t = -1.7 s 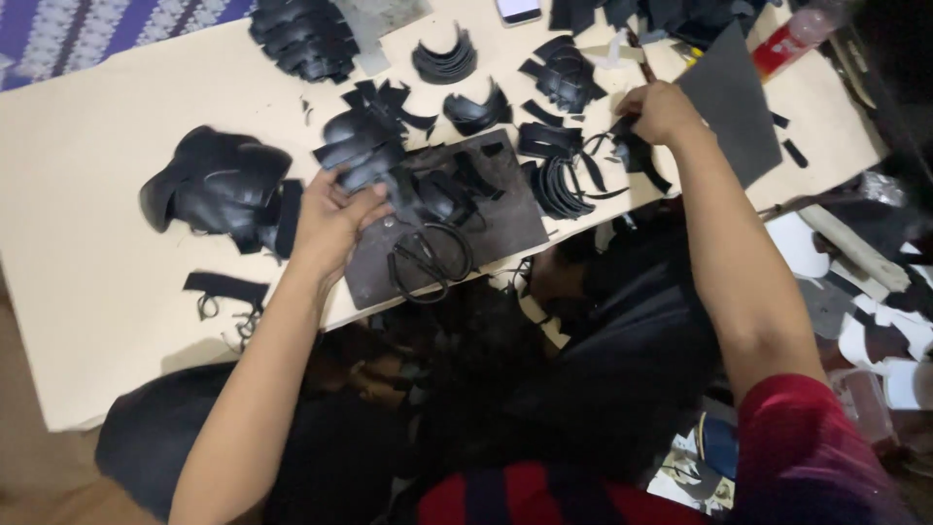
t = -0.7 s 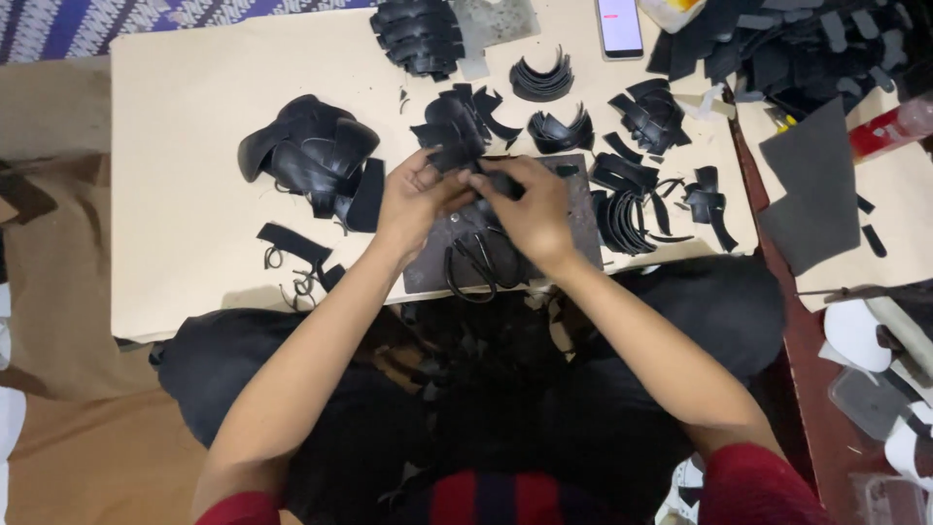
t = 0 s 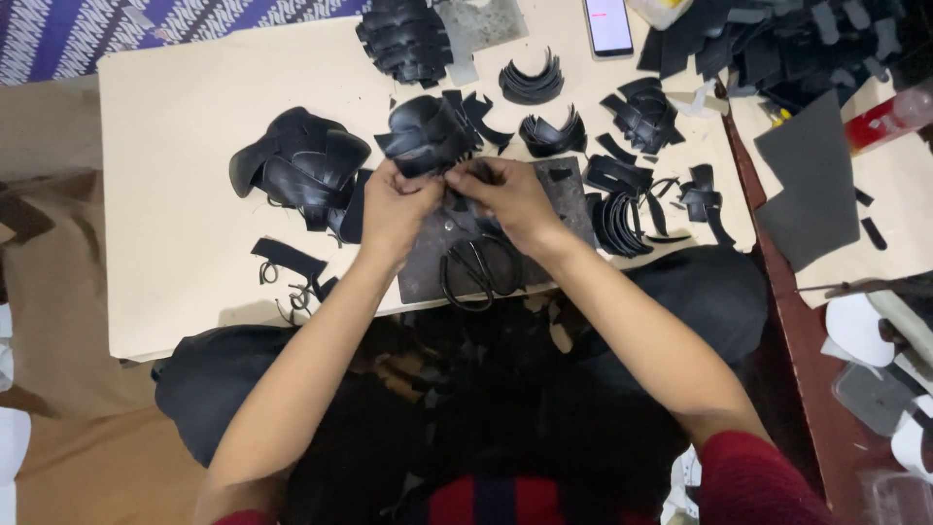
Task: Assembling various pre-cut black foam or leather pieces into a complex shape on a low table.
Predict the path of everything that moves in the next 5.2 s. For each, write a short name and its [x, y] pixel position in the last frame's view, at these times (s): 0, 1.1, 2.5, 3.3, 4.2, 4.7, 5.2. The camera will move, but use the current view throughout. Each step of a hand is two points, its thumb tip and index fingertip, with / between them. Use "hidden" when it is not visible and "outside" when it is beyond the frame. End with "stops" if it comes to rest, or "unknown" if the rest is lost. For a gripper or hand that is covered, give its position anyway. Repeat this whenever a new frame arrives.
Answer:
layered black leather assembly: [426, 136] [419, 134] [435, 136] [446, 136] [461, 120] [457, 130] [444, 120]
left hand: [442, 184]/[428, 174] [450, 176]/[439, 163] [453, 177]/[448, 171] [447, 179]/[444, 170] [455, 176]/[450, 162] [457, 189]/[458, 176] [432, 173]/[435, 166]
right hand: [447, 178]/[451, 174] [461, 175]/[462, 161] [457, 168]/[464, 167] [457, 181]/[460, 173] [467, 168]/[473, 164] [468, 171]/[473, 175] [464, 171]/[463, 160]

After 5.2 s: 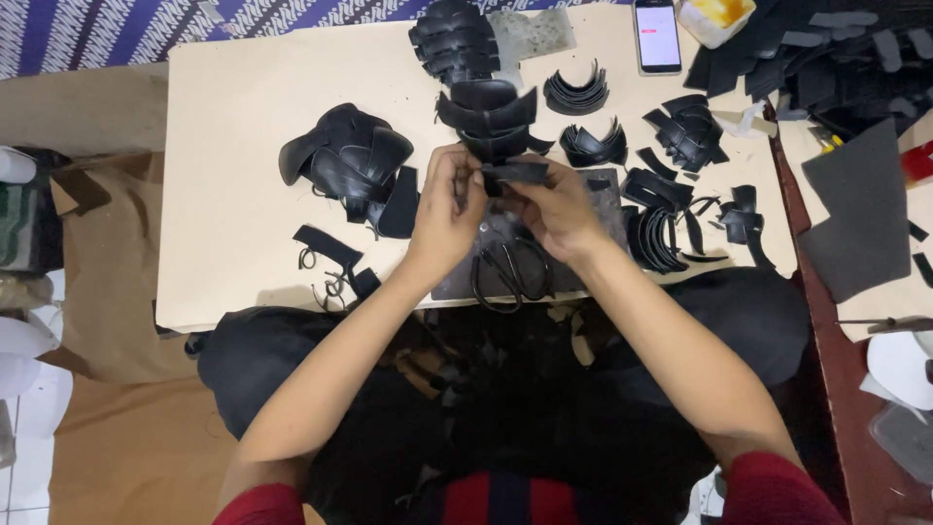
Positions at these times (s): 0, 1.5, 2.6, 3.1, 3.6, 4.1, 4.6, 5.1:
layered black leather assembly: [488, 124] [491, 130] [479, 155] [470, 154] [479, 160] [479, 132] [455, 50] [455, 50]
short black leather strip: [515, 172] [498, 150] hidden hidden hidden hidden hidden hidden
left hand: [473, 174]/[477, 167] [476, 160]/[479, 173] [515, 193]/[506, 186] [491, 175]/[483, 170] [477, 152]/[473, 161] [442, 170]/[449, 174] [444, 184]/[453, 181] [473, 204]/[477, 197]
right hand: [504, 174]/[503, 164] [510, 165]/[504, 162] [506, 175]/[511, 194] [501, 182]/[507, 194] [482, 196]/[495, 199] [479, 157]/[482, 149] [480, 118]/[491, 97] [586, 205]/[589, 194]

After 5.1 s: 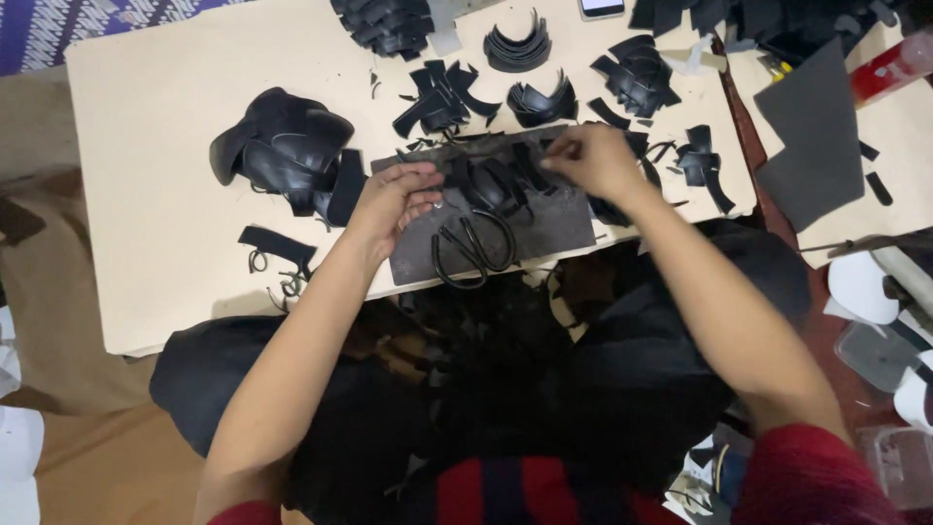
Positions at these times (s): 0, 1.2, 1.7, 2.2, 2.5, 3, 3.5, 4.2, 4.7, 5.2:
narrow black leather strip: [532, 168] [470, 140] [468, 136] [486, 204] [495, 211] [492, 210] [479, 178] [531, 170] stops
left hand: [429, 178]/[433, 169] [442, 148]/[440, 134] [435, 148]/[427, 121] [474, 203]/[465, 191] [491, 227]/[491, 200] [485, 221]/[484, 199] [468, 189]/[465, 168] [440, 193]/[441, 198] [356, 155]/[294, 128] [236, 136]/[217, 141]
right hand: [547, 164]/[548, 152] [504, 159]/[497, 124] [500, 148]/[489, 104] [478, 214]/[475, 187] [493, 222]/[489, 198] [488, 220]/[485, 196] [501, 180]/[501, 166] [530, 170]/[542, 154] [518, 124]/[530, 126] [500, 135]/[504, 127]

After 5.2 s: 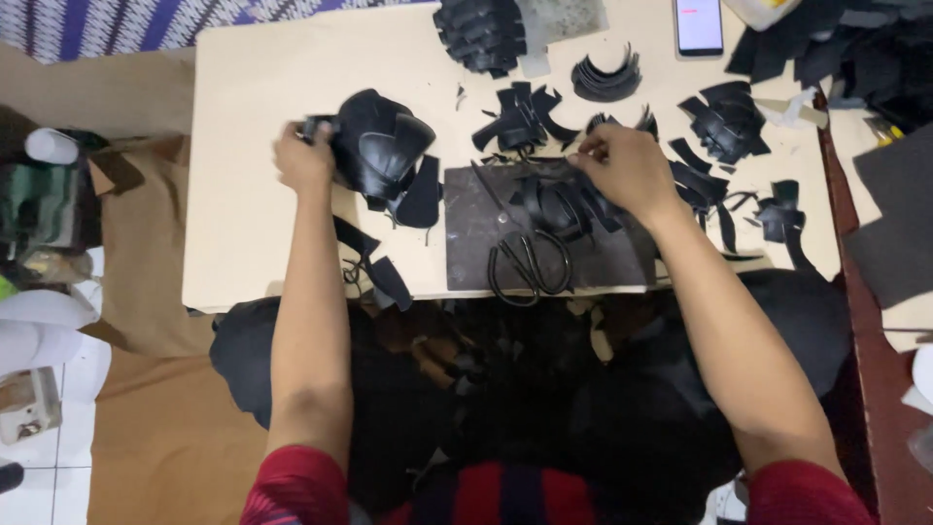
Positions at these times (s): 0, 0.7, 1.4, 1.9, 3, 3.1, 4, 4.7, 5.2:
tapered black leather panel: [321, 130] [551, 143] [527, 198] [526, 208] [511, 192] [511, 192] [518, 191] [515, 195] [524, 189]
curved black leather strip: hidden hidden hidden hidden [603, 131] [601, 131] [551, 176] [553, 184] [556, 173]
left hand: [324, 124]/[307, 127] [530, 169]/[496, 94] [526, 180]/[538, 177] [519, 202]/[518, 191] [506, 186]/[506, 169] [506, 186]/[507, 166] [512, 186]/[509, 172] [506, 179]/[504, 169] [510, 177]/[509, 166]
right hand: [574, 158]/[579, 150] [540, 171]/[544, 138] [541, 176]/[542, 172] [535, 186]/[540, 178] [616, 151]/[615, 139] [617, 158]/[618, 137] [531, 177]/[530, 153] [528, 173]/[529, 170] [536, 165]/[538, 158]

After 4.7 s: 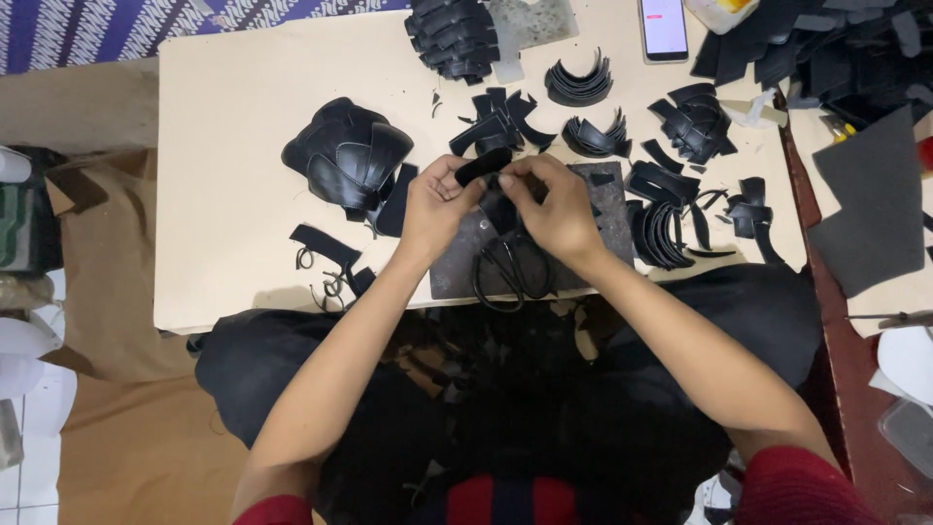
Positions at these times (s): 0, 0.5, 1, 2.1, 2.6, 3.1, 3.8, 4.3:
left hand: [484, 184]/[481, 173] [488, 181]/[486, 170] [489, 189]/[489, 175] [485, 180]/[486, 166] [490, 184]/[496, 172] [495, 186]/[495, 168] [497, 190]/[501, 177] [491, 186]/[489, 181]

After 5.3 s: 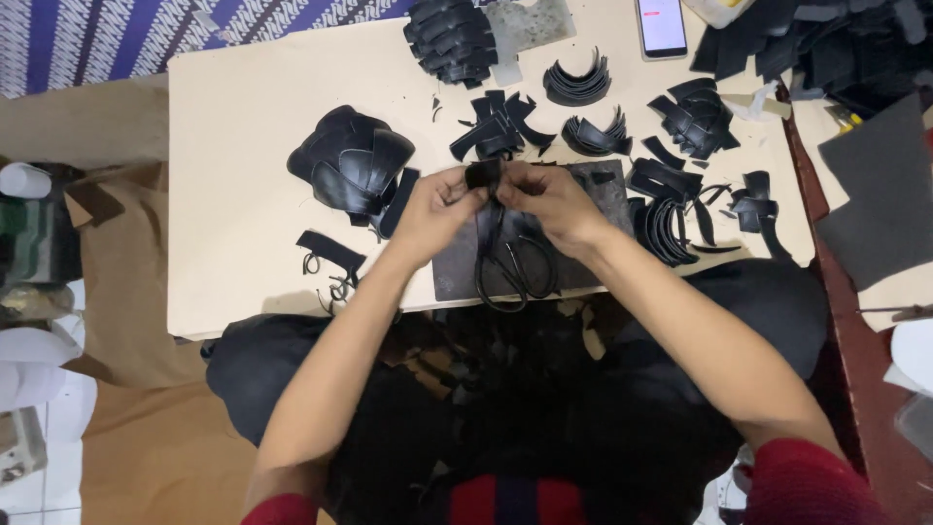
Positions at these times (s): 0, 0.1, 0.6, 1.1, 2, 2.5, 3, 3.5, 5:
tapered black leather panel: [488, 207] [490, 207] [498, 209] [501, 213] [500, 200] [489, 199] [485, 194] [491, 191] [509, 194]
curved black leather strip: [516, 191] [521, 187] [535, 186] [542, 185] [538, 180] [531, 190] [513, 190] [522, 186] [535, 184]
left hand: [487, 196]/[492, 190] [490, 194]/[495, 182] [490, 202]/[495, 193] [494, 208]/[499, 206] [492, 190]/[489, 179] [483, 199]/[481, 187] [474, 190]/[473, 183] [474, 185]/[474, 176] [491, 188]/[482, 182]
right hand: [493, 187]/[494, 187] [494, 187]/[499, 183] [503, 193]/[509, 183] [508, 195]/[513, 185] [509, 174]/[509, 174] [497, 191]/[498, 187] [501, 176]/[502, 169] [515, 164]/[516, 173] [495, 177]/[485, 166]

